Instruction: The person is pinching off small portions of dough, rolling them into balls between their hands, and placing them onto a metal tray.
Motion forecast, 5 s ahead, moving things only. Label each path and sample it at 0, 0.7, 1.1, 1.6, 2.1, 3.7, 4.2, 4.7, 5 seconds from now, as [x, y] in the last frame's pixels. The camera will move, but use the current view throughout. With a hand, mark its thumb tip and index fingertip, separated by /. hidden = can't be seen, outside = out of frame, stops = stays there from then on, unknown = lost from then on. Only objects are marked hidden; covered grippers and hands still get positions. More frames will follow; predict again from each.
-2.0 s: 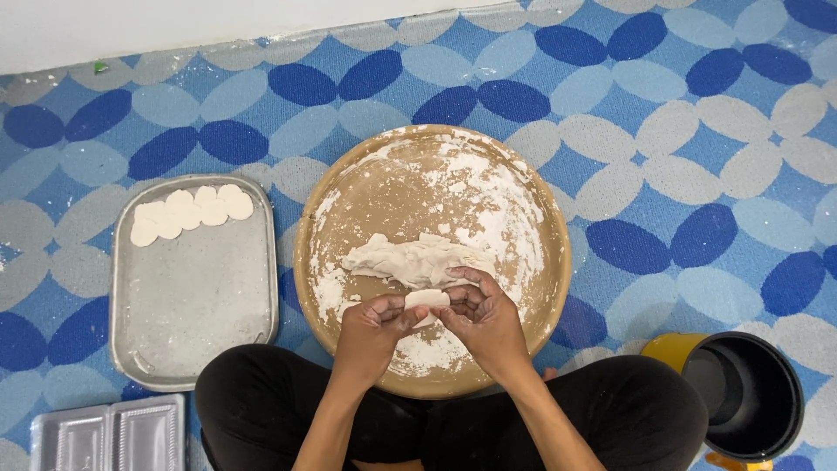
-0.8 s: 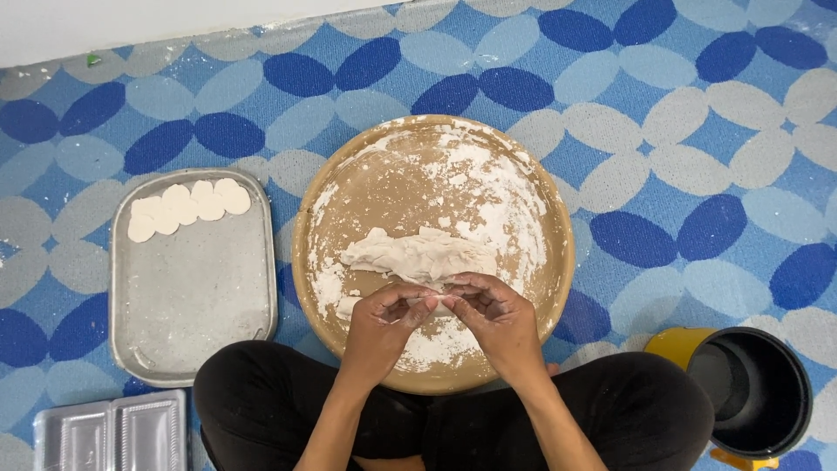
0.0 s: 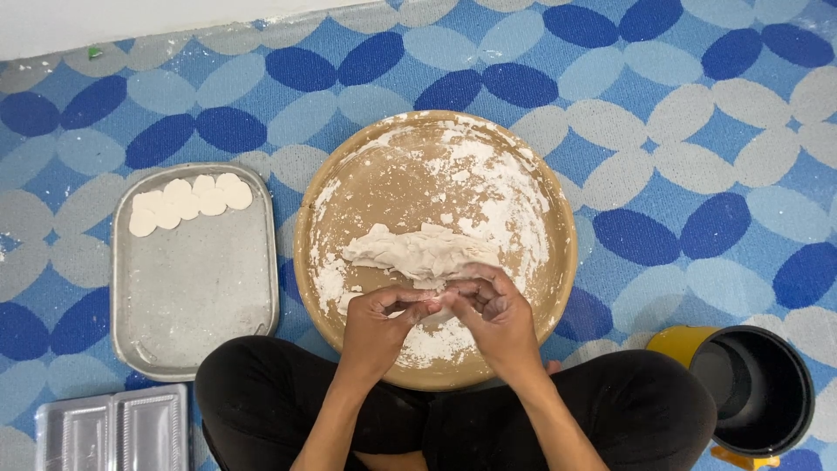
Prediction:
flat round dough disc: [435, 301] [432, 296] [430, 294] [428, 290] [422, 284] [143, 231] [121, 222] [126, 225] [131, 210]
left hand: [432, 308]/[431, 300] [438, 310]/[425, 284] [427, 300]/[409, 281] [429, 307]/[402, 259] [416, 300]/[413, 286] [161, 234]/[127, 237] [137, 236]/[117, 217] [142, 234]/[114, 217] [148, 215]/[131, 206]
right hand: [450, 304]/[458, 267] [445, 304]/[463, 268] [439, 306]/[445, 283] [434, 305]/[442, 289] [438, 293]/[434, 289] unknown

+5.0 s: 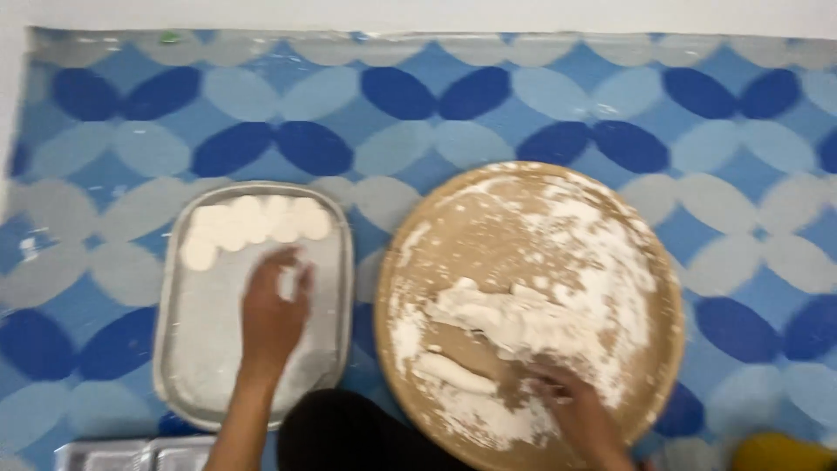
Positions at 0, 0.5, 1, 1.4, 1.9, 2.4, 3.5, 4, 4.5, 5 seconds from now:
small rolled dough log: [458, 374] [481, 373] [487, 376] [488, 375] [491, 370] [498, 376] [498, 385] stops
small dough ball: hidden hidden hidden [516, 386] [521, 378] [523, 377] [544, 419] [530, 397] [531, 408] [536, 410]
left hand: [308, 274]/[296, 263] [501, 389]/[512, 380] [506, 398]/[513, 379] [507, 394]/[519, 379] [505, 393]/[505, 376] [508, 397]/[506, 376] [499, 355]/[534, 394] [506, 349]/[539, 365] [570, 420]/[556, 412] [566, 420]/[564, 412]
right hand: [535, 390]/[531, 371] [517, 404]/[519, 374] [511, 400]/[507, 378] [511, 398]/[511, 382] [511, 391]/[523, 373] [508, 389]/[525, 371] [554, 465]/[571, 418] [610, 445]/[633, 402] [626, 414]/[629, 366] [639, 409]/[599, 375]

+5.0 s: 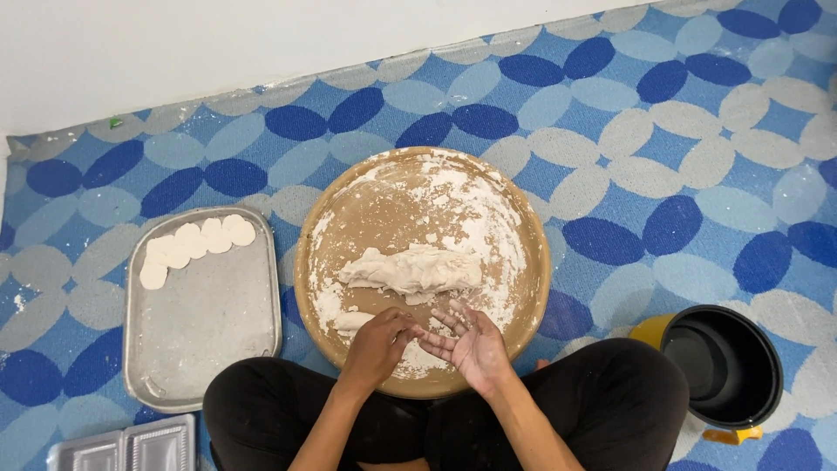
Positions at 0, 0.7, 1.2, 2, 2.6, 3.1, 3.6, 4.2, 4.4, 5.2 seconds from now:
small dough ball: [396, 335] [398, 335] [412, 339] [414, 337] [417, 326] [418, 328] [410, 317] [394, 312] [411, 315] [414, 322]
left hand: [415, 333]/[417, 330] [399, 320]/[392, 288] [415, 324]/[413, 287] [410, 327]/[415, 319] [400, 311]/[421, 315] [407, 331]/[412, 317] [425, 323]/[416, 312] [400, 314]/[401, 304] [408, 317]/[411, 311] [418, 331]/[414, 317]
right hand: [471, 310]/[451, 300] [409, 360]/[410, 320] [416, 346]/[416, 323] [416, 344]/[415, 323] [427, 332]/[418, 317] [420, 340]/[413, 315] [417, 343]/[427, 285] [422, 341]/[421, 307] [414, 341]/[416, 305] [430, 337]/[424, 324]

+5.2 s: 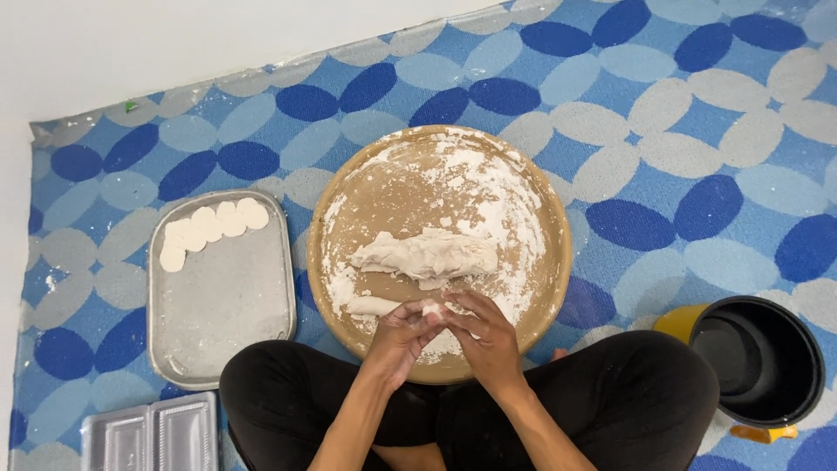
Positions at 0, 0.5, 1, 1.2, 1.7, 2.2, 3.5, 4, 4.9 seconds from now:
small dough ball: [430, 310] [417, 312] [453, 298] [457, 298] [454, 299] [445, 305] [415, 322] [418, 319] [422, 316]
left hand: [434, 319]/[430, 305] [444, 325]/[425, 284] [400, 294]/[416, 283] [412, 296]/[431, 288] [447, 331]/[443, 292] [401, 312]/[397, 291] [395, 290]/[431, 295] [436, 329]/[408, 285] [414, 313]/[417, 305]
right hand: [446, 327]/[440, 313] [435, 322]/[427, 308] [461, 293]/[455, 288] [463, 296]/[456, 288] [463, 294]/[450, 298] [446, 313]/[447, 291] [410, 345]/[413, 296] [421, 342]/[418, 307] [433, 327]/[426, 290]

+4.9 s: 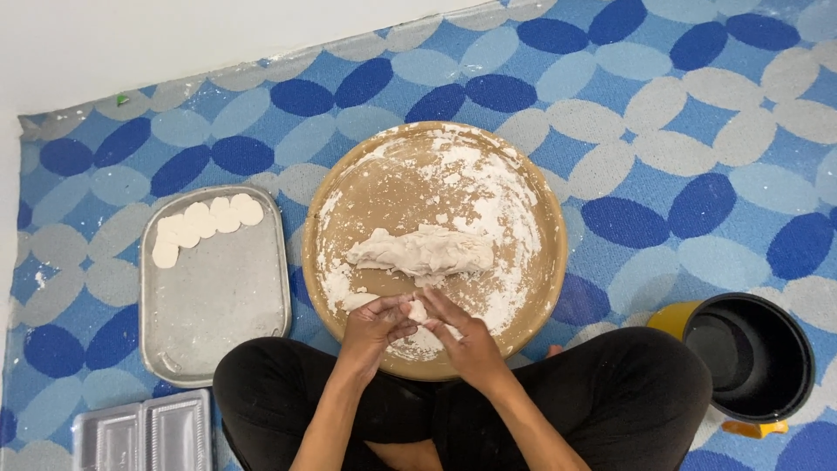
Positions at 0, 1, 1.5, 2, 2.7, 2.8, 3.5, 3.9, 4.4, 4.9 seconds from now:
small dough ball: [417, 311] [420, 313] [423, 315] [414, 329] [425, 309] [425, 309] [420, 322] [427, 317] [432, 308] [433, 309]
left hand: [409, 309]/[412, 301] [409, 313]/[419, 309] [411, 315]/[420, 296] [406, 329]/[414, 295] [418, 308]/[426, 303] [426, 322]/[426, 306] [414, 311]/[431, 316] [430, 320]/[436, 317] [414, 301]/[428, 296] [425, 314]/[424, 296]
right hand: [429, 323]/[421, 286] [422, 333]/[416, 300] [423, 336]/[428, 291] [416, 358]/[416, 303] [431, 326]/[427, 303] [433, 326]/[427, 306] [426, 329]/[416, 308] [432, 334]/[430, 288] [437, 323]/[432, 295] [435, 326]/[435, 304]

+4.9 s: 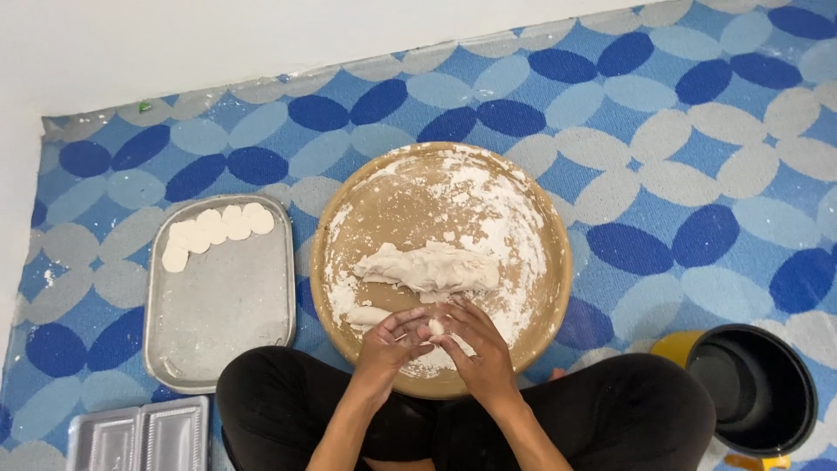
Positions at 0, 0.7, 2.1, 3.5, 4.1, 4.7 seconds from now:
left hand: [427, 332]/[426, 314] [416, 329]/[423, 317] [425, 338]/[421, 314] [424, 338]/[430, 340] [425, 332]/[432, 335] [430, 340]/[435, 332]
right hand: [437, 344]/[438, 322] [428, 345]/[424, 323] stops

